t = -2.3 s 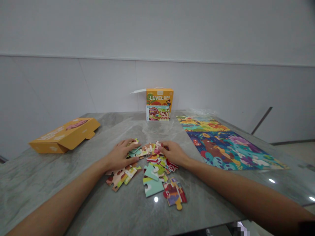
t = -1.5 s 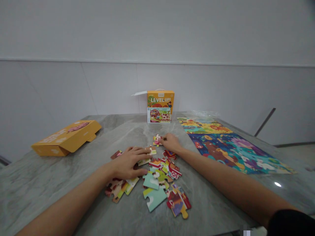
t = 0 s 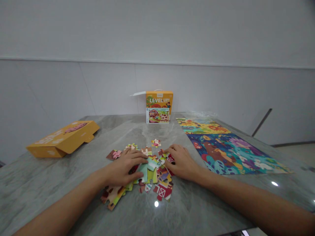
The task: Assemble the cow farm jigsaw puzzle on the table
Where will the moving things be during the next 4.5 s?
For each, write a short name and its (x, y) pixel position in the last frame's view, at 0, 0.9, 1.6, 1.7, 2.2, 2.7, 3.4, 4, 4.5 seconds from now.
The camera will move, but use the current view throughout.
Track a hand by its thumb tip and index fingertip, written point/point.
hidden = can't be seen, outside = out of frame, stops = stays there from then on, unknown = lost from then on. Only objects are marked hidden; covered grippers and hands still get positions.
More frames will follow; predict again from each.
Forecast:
light blue sky puzzle piece: (153, 163) (154, 164) (173, 157) (178, 155) stops
light blue sky puzzle piece: (143, 172) (138, 164) (142, 166) (142, 165) (143, 170) (144, 168) (145, 171) (152, 159) (147, 172)
left hand: (143, 175)/(149, 165) (142, 174)/(145, 157) (133, 158)/(139, 148) (134, 159)/(138, 148) (139, 153)/(139, 147) (129, 144)/(127, 137) (136, 159)/(138, 148) (136, 155)/(137, 147) (132, 144)/(132, 132)
right hand: (166, 161)/(163, 152) (155, 173)/(152, 163) (157, 171)/(151, 158) (148, 188)/(140, 169) (149, 178)/(148, 171) (151, 178)/(150, 169) (149, 181)/(144, 168) (154, 166)/(152, 157) (154, 177)/(149, 165)

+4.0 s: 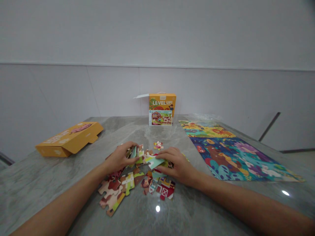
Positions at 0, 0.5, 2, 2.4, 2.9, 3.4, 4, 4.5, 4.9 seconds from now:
cow face puzzle piece: (158, 145) (158, 145) (158, 145) (158, 145) (158, 145) (158, 145) (158, 145) (154, 152) (154, 163)
red barn door puzzle piece: (165, 191) (165, 191) (165, 191) (165, 191) (165, 191) (164, 191) (175, 189) (176, 188) (174, 187)
light blue sky puzzle piece: (155, 162) (150, 175) hidden hidden hidden hidden hidden hidden hidden
left hand: (139, 158)/(140, 149) (135, 146)/(135, 134) (151, 196)/(166, 171) (149, 190)/(161, 167) (147, 187)/(158, 165) (151, 184)/(159, 171) (141, 173)/(157, 167) (134, 159)/(145, 156) (148, 173)/(156, 163)
right hand: (157, 169)/(155, 160) (157, 180)/(152, 168) (166, 172)/(159, 161) (169, 171)/(162, 161) (172, 175)/(165, 164) (163, 196)/(154, 174) (173, 185)/(170, 178) (156, 159)/(153, 157) (175, 195)/(168, 153)

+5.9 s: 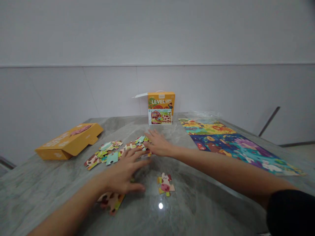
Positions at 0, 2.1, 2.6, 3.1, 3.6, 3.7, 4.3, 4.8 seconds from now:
cow face puzzle piece: (166, 184) (166, 184) (166, 184) (166, 184) (166, 184) (166, 184) (160, 171) (161, 173)
cow spotted body puzzle piece: hidden (132, 163) (132, 163) (132, 163) (132, 163) (132, 163) (136, 161) (163, 161)
cow leg puzzle piece: (113, 203) (137, 171) (137, 171) (137, 171) (137, 171) (137, 171) (137, 171) hidden
right hand: (142, 146)/(143, 136) (169, 166)/(165, 153) (169, 167)/(164, 154) (164, 177)/(161, 156) (162, 175)/(161, 158) (162, 174)/(160, 158) (164, 179)/(161, 167) (165, 162)/(165, 163)

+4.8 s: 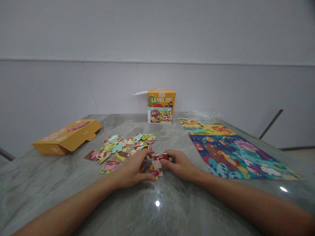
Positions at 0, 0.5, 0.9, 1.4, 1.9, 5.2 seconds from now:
cow spotted body puzzle piece: (160, 160) (168, 168) stops
left hand: (154, 174)/(153, 157) (144, 180)/(159, 174) (144, 182)/(159, 175) (143, 181)/(164, 180) (143, 178)/(162, 177) unknown
right hand: (162, 161)/(161, 162) (169, 165)/(166, 162) (168, 164)/(167, 164) (168, 165)/(167, 164) (166, 165)/(166, 164) (174, 158)/(171, 159)

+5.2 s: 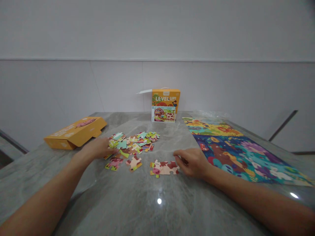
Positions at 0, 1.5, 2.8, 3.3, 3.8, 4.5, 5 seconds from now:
cow rump puzzle piece: hidden (158, 158) (181, 166) stops
right hand: (178, 157)/(174, 158) (164, 171)/(159, 152) (178, 175)/(177, 166) stops

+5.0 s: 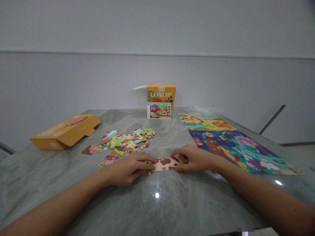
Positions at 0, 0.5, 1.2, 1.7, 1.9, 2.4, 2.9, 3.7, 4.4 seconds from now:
cow face puzzle piece: (155, 166) (155, 166) (149, 165) (149, 165) (149, 165) (150, 165) (150, 165) (153, 166) (146, 167)
left hand: (147, 171)/(160, 171) (145, 171)/(161, 171) (146, 173)/(149, 160) (148, 171)/(146, 163) (149, 171)/(146, 163) (148, 171)/(146, 163) (148, 171)/(155, 168) (146, 177)/(160, 172) (113, 144)/(108, 144)
right hand: (173, 171)/(173, 162) (172, 170)/(172, 163) (179, 170)/(175, 157) (179, 170)/(174, 156) (179, 170)/(174, 157) (178, 170)/(173, 157) (178, 170)/(174, 158) (174, 170)/(169, 161) (172, 169)/(169, 161)

